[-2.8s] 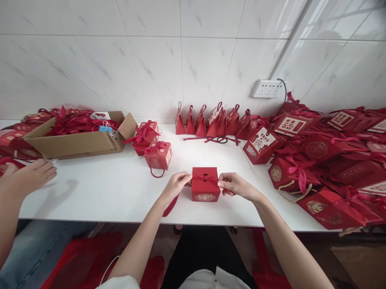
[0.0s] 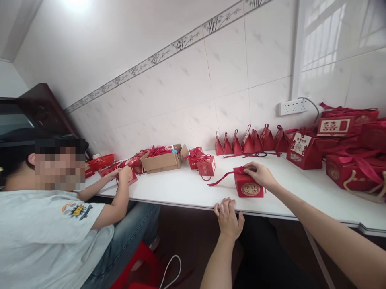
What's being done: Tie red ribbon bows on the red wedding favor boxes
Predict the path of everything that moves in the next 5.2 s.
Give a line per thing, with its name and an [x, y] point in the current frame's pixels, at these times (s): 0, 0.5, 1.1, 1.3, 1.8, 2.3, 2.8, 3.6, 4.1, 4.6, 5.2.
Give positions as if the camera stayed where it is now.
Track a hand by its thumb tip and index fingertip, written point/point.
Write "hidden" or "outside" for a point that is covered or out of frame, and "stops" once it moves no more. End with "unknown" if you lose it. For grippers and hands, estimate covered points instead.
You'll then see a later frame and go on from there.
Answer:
red favor box with gold emblem: [248, 183] [248, 182] [247, 178] [247, 177] [247, 175] [246, 177] [246, 178] [249, 179] stops
left hand: [239, 213]/[236, 202] [227, 188]/[226, 181] [236, 173]/[232, 176] [236, 170]/[232, 176] [240, 163]/[239, 165] [242, 162]/[238, 164] [240, 164]/[238, 166] [243, 165]/[245, 171] [243, 165]/[247, 171] [244, 164]/[247, 170] [243, 165]/[245, 174]
right hand: [244, 171]/[244, 170] [245, 170]/[244, 169] [245, 167]/[243, 167] [245, 167]/[242, 166] [243, 167]/[240, 167] [242, 166]/[248, 163] [242, 163]/[246, 164] [247, 164]/[246, 165] [247, 164]/[246, 166] [252, 168]/[249, 169] [253, 166]/[251, 170]

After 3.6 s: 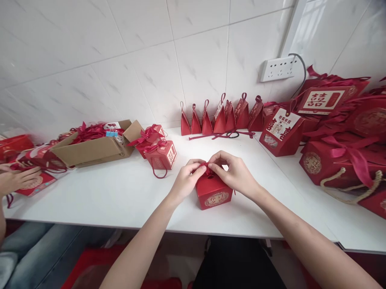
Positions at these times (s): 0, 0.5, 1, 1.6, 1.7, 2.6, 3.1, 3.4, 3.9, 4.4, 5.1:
red favor box with gold emblem: [213, 188] [215, 188] [215, 187] [214, 187] [216, 186] [220, 189] stops
red satin ribbon: [207, 170] [210, 171] [211, 171] [211, 172] [212, 172] [218, 178] [216, 177] [221, 177] [220, 175] [219, 176] [217, 179]
left hand: [206, 167]/[209, 174] [206, 166]/[211, 175] [207, 165]/[211, 175] [206, 166]/[208, 180] [205, 168]/[209, 180] [207, 181]/[204, 191] [205, 180]/[204, 192] [208, 175]/[211, 173] [212, 176]/[218, 175] [212, 176]/[222, 174] [209, 180]/[207, 190]
right hand: [211, 165]/[210, 167] [211, 165]/[210, 169] [218, 174]/[214, 175] [220, 171]/[216, 176] [221, 172]/[217, 175] [237, 184]/[239, 182] [234, 177]/[234, 173] [238, 164]/[234, 178] [220, 156]/[228, 158] [226, 179]/[236, 183] [224, 183]/[234, 184]

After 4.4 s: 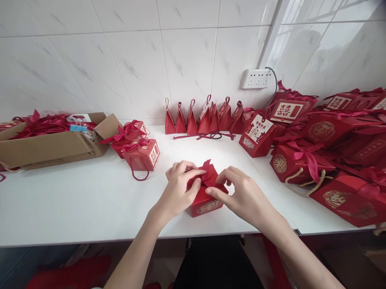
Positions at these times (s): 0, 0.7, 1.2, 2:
left hand: [197, 179]/[207, 176] [195, 183]/[192, 193] [193, 180]/[189, 192] [193, 179]/[186, 193]

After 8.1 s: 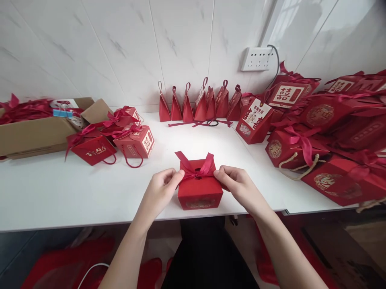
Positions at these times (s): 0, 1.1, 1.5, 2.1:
red favor box with gold emblem: [200, 185] [188, 183] [188, 181] [251, 220]
red satin ribbon: [197, 173] [190, 169] [188, 168] [253, 219]
left hand: [183, 170]/[170, 186] [169, 194]/[155, 175] [170, 172]/[156, 164] [250, 238]/[232, 178]
right hand: [212, 169]/[226, 185] [242, 184]/[232, 196] [207, 193]/[205, 169] [252, 241]/[291, 194]

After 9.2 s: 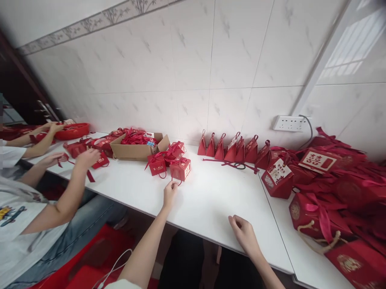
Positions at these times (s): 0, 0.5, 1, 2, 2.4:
left hand: [178, 181]/[179, 184] [186, 190]/[187, 191] [188, 191]/[189, 193] [189, 193]/[191, 197] [184, 183]/[181, 177]
right hand: [229, 215]/[240, 227] [237, 213]/[243, 228] [244, 211]/[246, 228] [194, 221]/[192, 205] [247, 204]/[247, 209]

